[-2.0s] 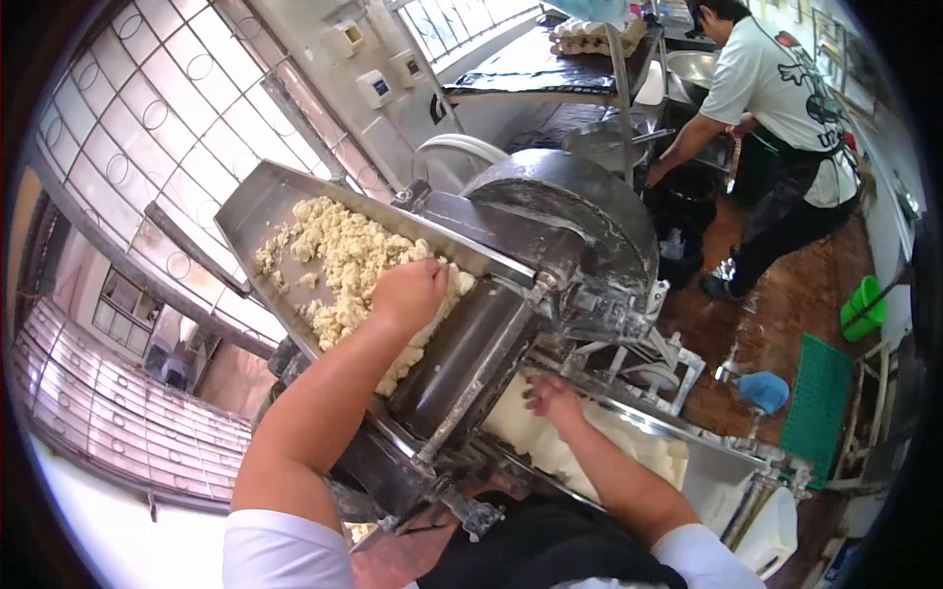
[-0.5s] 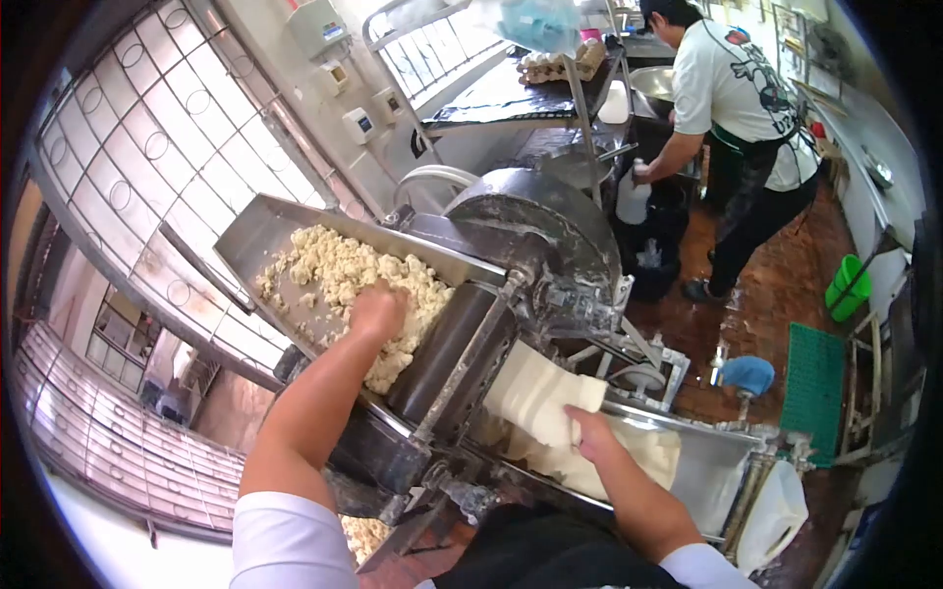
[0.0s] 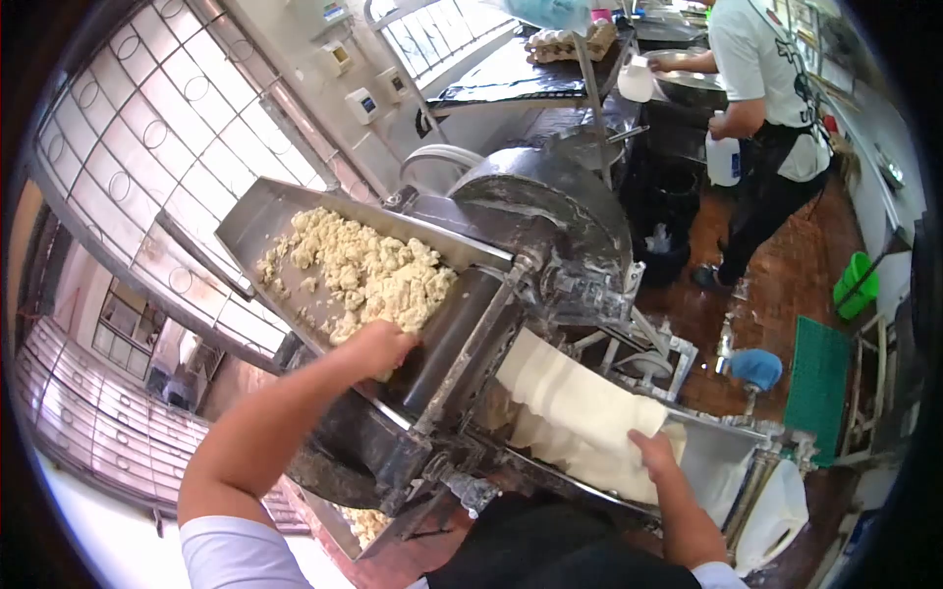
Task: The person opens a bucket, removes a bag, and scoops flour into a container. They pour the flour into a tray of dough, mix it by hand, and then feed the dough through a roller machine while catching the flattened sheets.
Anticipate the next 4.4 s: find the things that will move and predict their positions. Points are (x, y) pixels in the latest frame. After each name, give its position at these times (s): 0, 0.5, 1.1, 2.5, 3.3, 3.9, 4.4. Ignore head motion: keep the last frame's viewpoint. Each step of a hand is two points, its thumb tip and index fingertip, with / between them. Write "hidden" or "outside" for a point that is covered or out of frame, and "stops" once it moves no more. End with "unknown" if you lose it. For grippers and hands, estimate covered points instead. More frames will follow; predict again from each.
pile of crumbly dough: (368, 275) (359, 269) (385, 303) (383, 292) (377, 297) (404, 314) (391, 301)
flattened dough sheet: hidden hidden hidden (557, 410) (579, 428) (593, 415) (593, 415)
left hand: (410, 323)/(397, 338) (418, 294)/(409, 320) (346, 223)/(334, 215) (397, 226)/(390, 236) (434, 262)/(422, 262) (331, 221)/(318, 220) (369, 285)/(365, 283)
right hand: (631, 430)/(631, 423) (640, 430)/(650, 421) (486, 346)/(459, 353) (602, 420)/(601, 415) (690, 458)/(688, 460) (536, 377)/(522, 382) (491, 319)/(457, 322)

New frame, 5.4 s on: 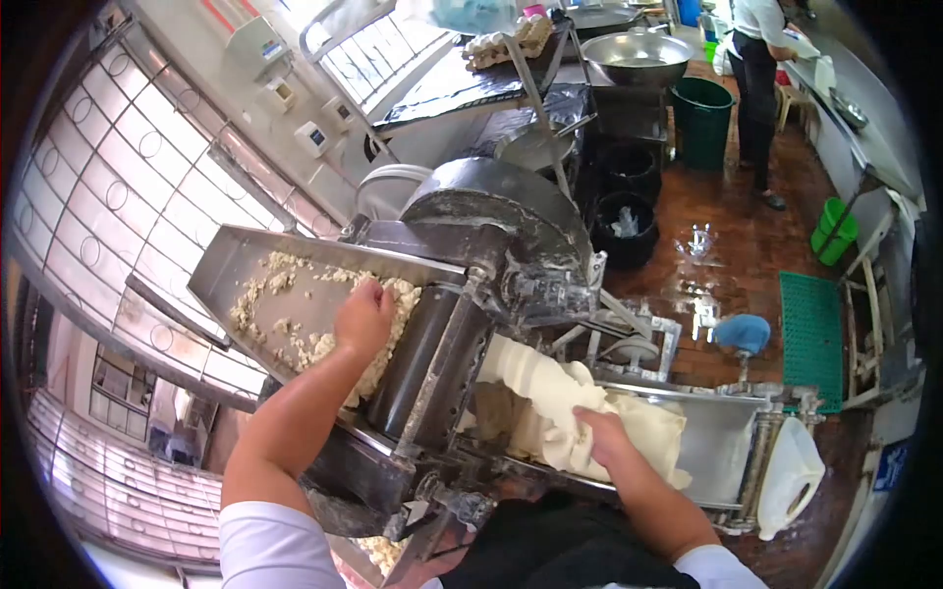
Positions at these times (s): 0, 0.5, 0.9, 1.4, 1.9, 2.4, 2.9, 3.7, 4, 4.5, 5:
pile of crumbly dough: (368, 331) (359, 338) (371, 331) (378, 336) (389, 341) (386, 339) (384, 338) (388, 350) hidden hidden hidden
flattened dough sheet: (548, 398) (592, 434) (596, 421) (596, 421) (596, 421) (596, 421) (596, 421) hidden hidden hidden hidden
flattened dough sheet: hidden hidden hidden hidden hidden (513, 396) (547, 410) (589, 429) (559, 427) (602, 435) (599, 431)
left hand: (388, 289)/(377, 297) (343, 300)/(333, 309) (357, 302)/(353, 318) (394, 301)/(386, 314) (380, 282)/(377, 284) (364, 360)/(360, 362) (389, 324)/(381, 331) (508, 417)/(522, 411) (498, 383)/(508, 382) (562, 427)/(553, 425) (598, 467)/(576, 429)
right hand: (576, 408)/(571, 399) (664, 437)/(664, 434) (680, 410)/(678, 407) (486, 366)/(467, 376) (479, 338)/(445, 349) (523, 385)/(513, 383) (602, 417)/(597, 410) (702, 438)/(698, 435) (638, 437)/(634, 436) (660, 434)/(665, 445) (623, 444)/(632, 439)

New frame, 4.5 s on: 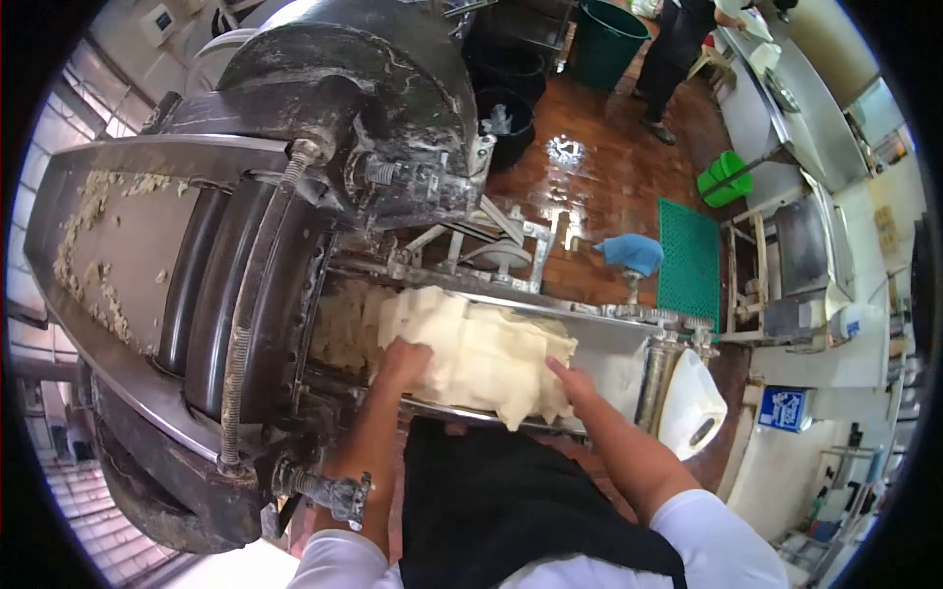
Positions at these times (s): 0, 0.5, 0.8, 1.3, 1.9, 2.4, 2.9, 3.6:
flattened dough sheet: (474, 353) (471, 350) (490, 353) (523, 356) stops
white plastic jug scoop: (691, 403) (691, 403) (691, 403) (691, 403) (691, 403) (691, 403) (689, 420) (560, 543)
left hand: (431, 351)/(419, 348) (480, 399)/(447, 352) (509, 405)/(474, 355) (495, 425)/(481, 394) (377, 496)/(375, 486) (319, 531)/(322, 529) (400, 551)/(395, 538) (358, 578)/(359, 574)
right hand: (549, 359)/(552, 369) (507, 371)/(515, 363) (540, 373)/(543, 360) (607, 380)/(623, 368) (598, 375)/(620, 347) (628, 498)/(651, 485) (700, 431)/(711, 423) (594, 522)/(593, 530)

